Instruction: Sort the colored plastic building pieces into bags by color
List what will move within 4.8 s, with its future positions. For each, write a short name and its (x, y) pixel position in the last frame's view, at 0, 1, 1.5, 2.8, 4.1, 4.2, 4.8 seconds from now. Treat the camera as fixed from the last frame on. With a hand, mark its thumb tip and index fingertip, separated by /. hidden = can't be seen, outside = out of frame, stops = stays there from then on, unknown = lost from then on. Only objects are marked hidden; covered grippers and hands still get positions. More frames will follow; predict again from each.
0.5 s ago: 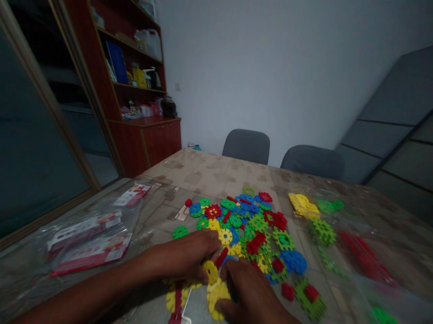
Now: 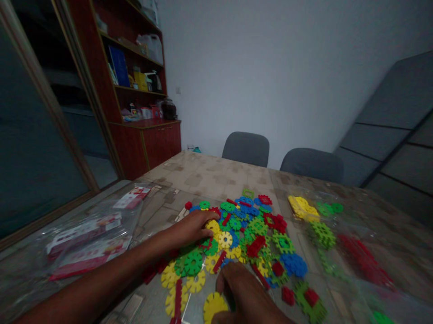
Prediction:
bunch of yellow plastic gears: (215, 308) (229, 248) (228, 246) (305, 208) stops
stack of lime green gears: hidden (255, 311) (255, 311) (255, 311) (244, 309) (244, 308) (242, 322)
left hand: (211, 236)/(218, 226) (204, 240)/(212, 226) (217, 258)/(218, 242) (194, 246)/(202, 236) (185, 286)/(205, 256) (187, 296)/(211, 258) (211, 274)/(222, 270)
right hand: outside/(220, 297) (235, 254)/(232, 244) (234, 250)/(236, 244) (320, 191)/(314, 197) (252, 309)/(249, 302) (253, 311)/(248, 302) outside/(247, 322)

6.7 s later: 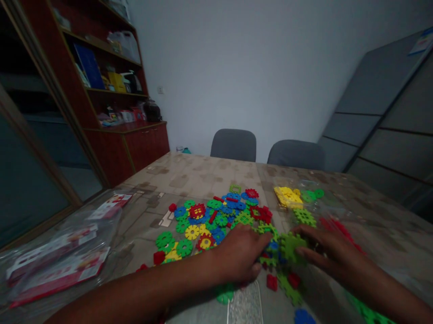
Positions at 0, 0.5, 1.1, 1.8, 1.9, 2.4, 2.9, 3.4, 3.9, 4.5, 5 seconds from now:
stack of lime green gears: (292, 248) (296, 242) (250, 302) (242, 303) (242, 308) (240, 313) (296, 261) (325, 232) (321, 239) (317, 243) (318, 240)
left hand: (259, 266)/(267, 247) (264, 265)/(270, 256) (226, 266)/(234, 260) (216, 257)/(223, 252) (215, 257)/(223, 252) (214, 254)/(222, 250) (213, 246)/(221, 245) stops
right hand: (294, 247)/(285, 239) (297, 242)/(291, 241) (267, 305)/(250, 293) outside/(236, 283) outside/(236, 293) outside/(236, 294) (302, 271)/(282, 235) (329, 238)/(316, 223) (330, 240)/(312, 231) (329, 233)/(324, 242) (314, 221)/(310, 219)

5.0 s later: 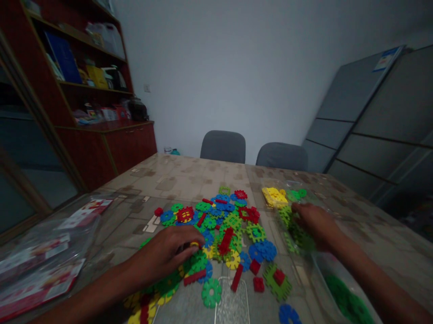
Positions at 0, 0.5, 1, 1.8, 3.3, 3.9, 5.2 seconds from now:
bunch of yellow snowflake discs: (143, 309) (143, 309) (143, 309) (143, 309) (143, 309) (144, 301) (142, 298)
left hand: (200, 247)/(206, 248) (200, 246)/(206, 250) (196, 244)/(202, 248) (155, 246)/(172, 227) (151, 272)/(163, 252) (133, 297)/(154, 286) (117, 285)/(132, 275)
right hand: (297, 220)/(294, 218) (309, 228)/(301, 235) (308, 226)/(300, 234) (273, 259)/(265, 261) (170, 296)/(175, 267) (199, 275)/(191, 269) (164, 322)/(146, 312)

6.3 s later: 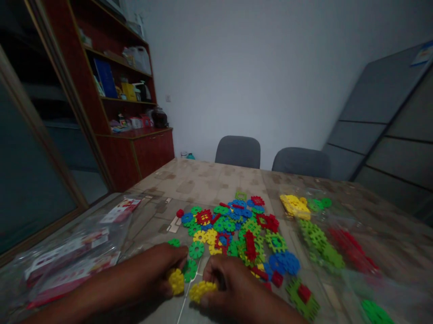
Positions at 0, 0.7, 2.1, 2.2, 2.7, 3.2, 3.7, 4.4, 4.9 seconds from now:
bunch of yellow snowflake discs: (193, 288) (300, 193) (297, 203) stops
bunch of red connector sticks: (250, 246) (250, 246) (250, 246) (250, 246) (254, 242) (251, 268) (240, 273) (236, 287) (230, 265)
left hand: (171, 288)/(181, 276) (211, 246)/(215, 232) (186, 286)/(201, 270) (198, 274)/(208, 263) (218, 253)/(231, 240) (219, 255)/(230, 243) (196, 255)/(207, 247) (195, 285)/(208, 271) (215, 268)/(229, 252)
right hand: (206, 307)/(207, 288) (297, 194)/(298, 191) (271, 301)/(256, 291) (262, 275)/(255, 280) (258, 255)/(250, 229) (255, 276)/(254, 272) (246, 295)/(240, 269) (248, 307)/(237, 284) (228, 275)/(225, 267)

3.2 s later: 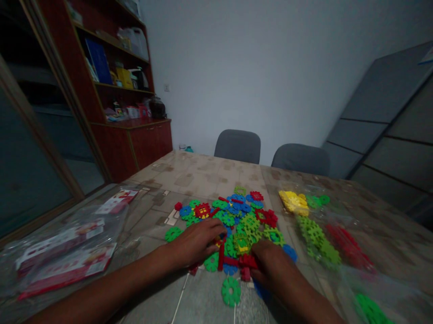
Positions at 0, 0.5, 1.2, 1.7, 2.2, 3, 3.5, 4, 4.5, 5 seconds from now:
bunch of red connector sticks: (249, 261) (238, 266) (234, 279) (229, 260) (240, 254) (267, 239) (373, 234) (356, 249) stops
left hand: (217, 248)/(229, 237) (194, 249)/(205, 241) (192, 277)/(206, 264) (214, 262)/(229, 246) (219, 248)/(232, 230) (215, 237)/(224, 233) (215, 248)/(226, 243) (176, 292)/(196, 271) (184, 281)/(193, 283) (194, 270)/(197, 263)
right hand: (252, 270)/(251, 265) (243, 288)/(238, 263) (245, 299)/(234, 277) (227, 269)/(223, 261) (241, 244)/(231, 245) (266, 231)/(260, 226) (369, 217)/(363, 224) (291, 292)/(278, 275) unknown

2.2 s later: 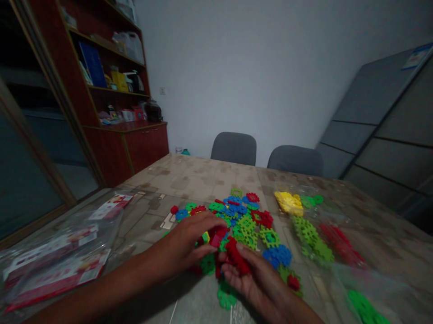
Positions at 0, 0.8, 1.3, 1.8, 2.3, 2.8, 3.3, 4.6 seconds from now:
bunch of red connector sticks: (236, 256) (262, 240) (363, 231) (346, 246) stops
small bunch of red connector sticks: hidden (225, 266) (225, 266) (225, 266) (225, 266) (230, 269) (235, 273) (354, 236)
left hand: (215, 250)/(228, 232) (211, 240)/(220, 235) (211, 250)/(222, 245) (172, 296)/(192, 274) (180, 285)/(189, 287) (190, 273)/(194, 267) (199, 269)/(199, 268) (183, 219)/(187, 212)
right hand: (236, 246)/(227, 247) (260, 231)/(254, 227) (359, 214)/(354, 222) (286, 291)/(274, 275) unknown

